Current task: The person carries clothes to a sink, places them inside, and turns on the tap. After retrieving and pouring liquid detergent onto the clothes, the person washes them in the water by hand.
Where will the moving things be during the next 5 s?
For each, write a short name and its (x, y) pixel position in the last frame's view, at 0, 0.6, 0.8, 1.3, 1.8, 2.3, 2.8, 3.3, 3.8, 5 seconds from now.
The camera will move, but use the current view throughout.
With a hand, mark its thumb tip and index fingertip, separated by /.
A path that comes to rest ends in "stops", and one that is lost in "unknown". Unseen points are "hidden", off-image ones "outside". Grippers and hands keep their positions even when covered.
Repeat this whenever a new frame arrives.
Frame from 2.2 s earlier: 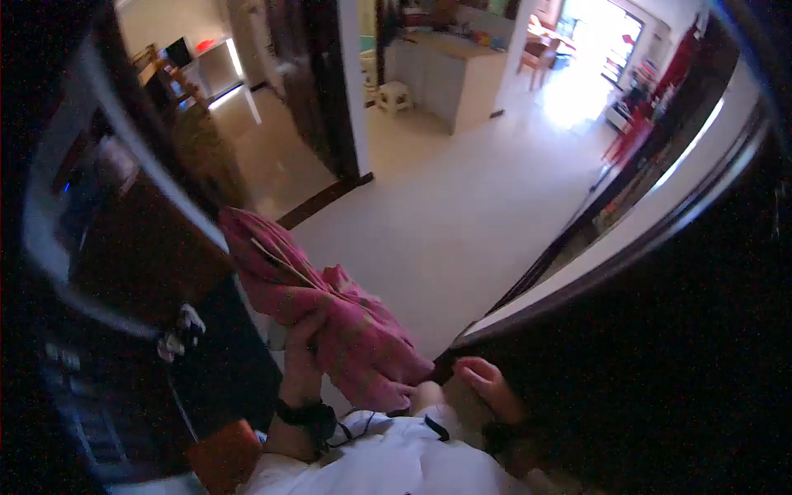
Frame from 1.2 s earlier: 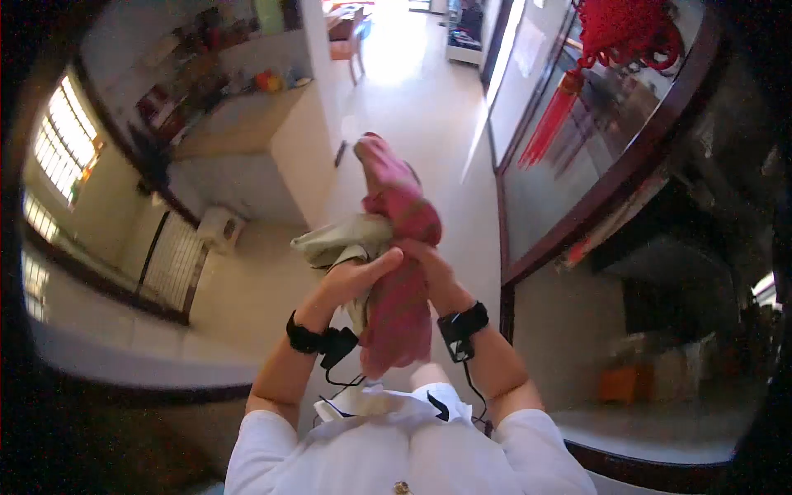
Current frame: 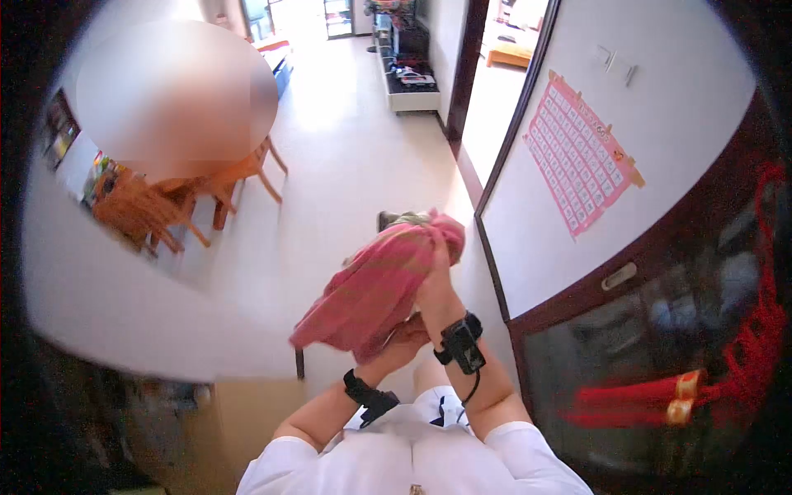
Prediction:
clothes bundle with pink striped cloth: (381, 282) (332, 89) (330, 73) (333, 41) (321, 33) (318, 23) (310, 12) stops
left hand: (432, 335)/(437, 328) (398, 119)/(399, 119) (368, 89)/(368, 85) (348, 42)/(349, 41) (332, 35)/(333, 33) (323, 25)/(325, 25) (311, 11)/(312, 12) stops
right hand: (439, 219)/(416, 215) (330, 75)/(320, 84) (332, 57)/(326, 63) (337, 30)/(335, 32) (322, 26)/(323, 28) (322, 18)/(321, 20) (310, 9)/(308, 10) (313, 11)/(313, 10) (311, 11)/(311, 11) (304, 15)/(304, 16)

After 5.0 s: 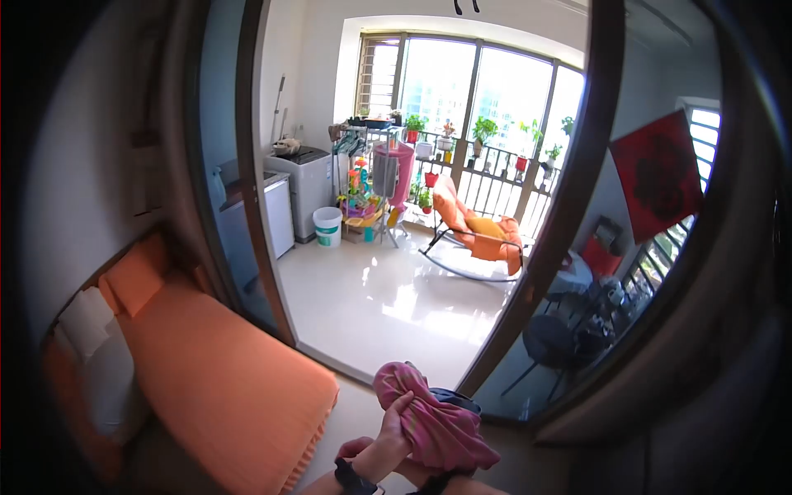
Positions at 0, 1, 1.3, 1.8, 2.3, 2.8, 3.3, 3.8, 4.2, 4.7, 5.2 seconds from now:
clothes bundle with pink striped cloth: (436, 418) (385, 206) (348, 179) (303, 172) (270, 174) (263, 175) (258, 181) (253, 187) (253, 187) (253, 181) (242, 155)
round metal drain stopper: hidden hidden hidden hidden hidden hidden hidden (251, 198) (256, 202) (256, 201) (257, 174)
left hand: (411, 389)/(425, 391) (373, 180)/(378, 183) (338, 160)/(342, 163) (292, 156)/(295, 158) (260, 161)/(259, 164) (259, 161)/(256, 168) unknown
right hand: (347, 452)/(343, 451) (382, 222)/(376, 225) (369, 196)/(363, 203) (308, 158)/(302, 160) (281, 160)/(277, 163) (245, 174)/(243, 176) unknown

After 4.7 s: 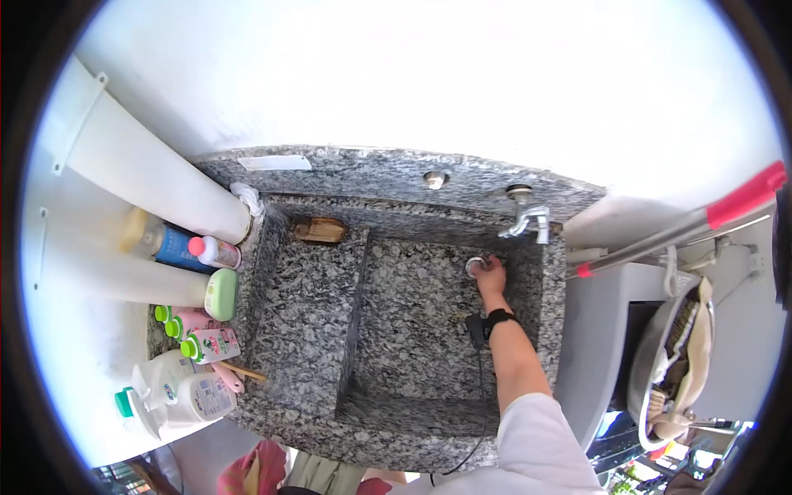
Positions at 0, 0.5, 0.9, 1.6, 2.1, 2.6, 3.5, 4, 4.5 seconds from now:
clothes bundle with pink striped cloth: (297, 473) (210, 395) (342, 283) (468, 374) stops
pile of beige and dark gray clothes: (681, 359) (681, 359) (681, 359) (681, 374) (653, 402) (428, 448) (401, 398) stops
stainless steel basin: (669, 363) (669, 363) (669, 363) (674, 367) (650, 386) (502, 356) (441, 310) (428, 307) (431, 313)
round metal drain stopper: (475, 266) (508, 306) hidden hidden hidden hidden hidden hidden hidden
right hand: (479, 263)/(485, 254) (546, 227)/(553, 211) (550, 313)/(566, 292) (658, 438)/(647, 422) (624, 477)/(640, 448) (565, 447)/(620, 437) (461, 375)/(448, 360) (453, 362)/(447, 354) (455, 369)/(449, 363)

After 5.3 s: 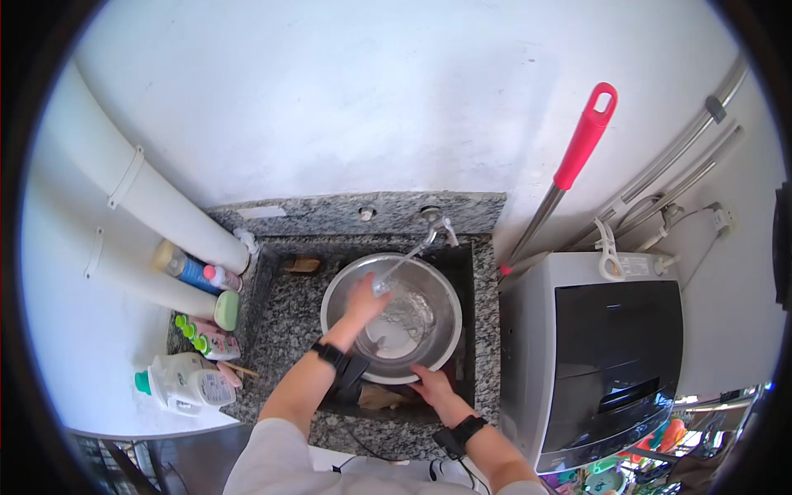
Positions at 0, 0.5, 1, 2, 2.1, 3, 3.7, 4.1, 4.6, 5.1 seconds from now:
stainless steel basin: (392, 318) (376, 317) (375, 320) (388, 331) (368, 337) (386, 332) (349, 331) (448, 343) (639, 352) (656, 331)
left hand: (385, 291)/(373, 272) (362, 357)/(334, 341) (359, 357)/(331, 343) (355, 370)/(360, 358) (340, 376)/(346, 364) (353, 373)/(360, 366) (304, 400)/(319, 395) (283, 410)/(297, 403) (251, 448)/(260, 441) (243, 466)/(248, 457)
right hand: (413, 363)/(414, 358) (414, 256)/(415, 252) (422, 232)/(418, 232) (425, 372)/(422, 361) (412, 375)/(411, 362) (425, 376)/(423, 367) (405, 411)/(378, 381) (478, 428)/(503, 402) (621, 411)/(618, 408) (614, 407)/(612, 397)

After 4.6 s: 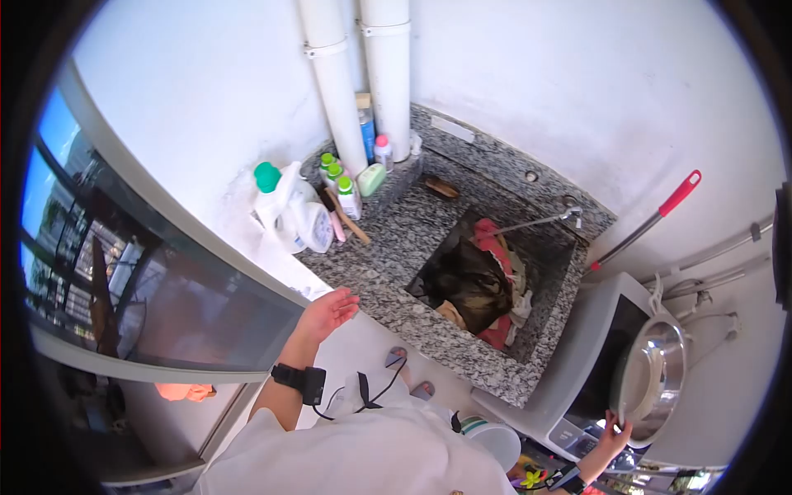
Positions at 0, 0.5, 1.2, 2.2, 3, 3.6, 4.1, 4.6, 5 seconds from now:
stainless steel basin: (651, 379) (664, 369) stops
left hand: (341, 289)/(348, 289) (307, 305)/(313, 301) (285, 250)/(261, 226) (304, 295)/(304, 294) (398, 407)/(413, 391) (478, 455)/(490, 438) (436, 468)/(446, 452) outside/(400, 494) outside
right hand: (626, 416)/(623, 414) (632, 395)/(629, 394) (339, 240)/(357, 219) (361, 276)/(362, 266) (437, 492)/(445, 489) outside outside outside outside

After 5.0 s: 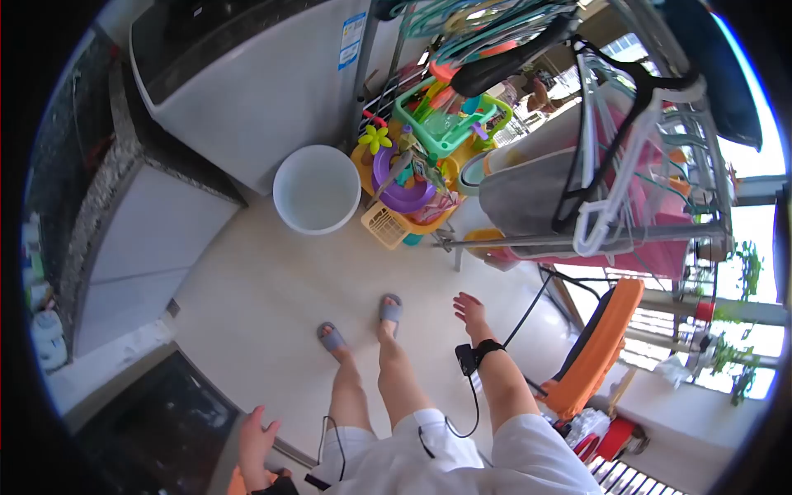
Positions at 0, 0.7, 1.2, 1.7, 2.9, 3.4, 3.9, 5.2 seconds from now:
yellow detergent bottle: (484, 241) (485, 239) (460, 278) (388, 357) hidden hidden hidden hidden
black bottle cap: hidden hidden (488, 261) (383, 324) hidden hidden hidden hidden
left hand: (277, 420)/(260, 403) (361, 420)/(346, 411) (361, 422)/(346, 411) (305, 425)/(289, 406) unknown
right hand: (460, 293)/(458, 290) (489, 234)/(486, 234) (464, 279)/(465, 273) (402, 364)/(397, 359) unknown

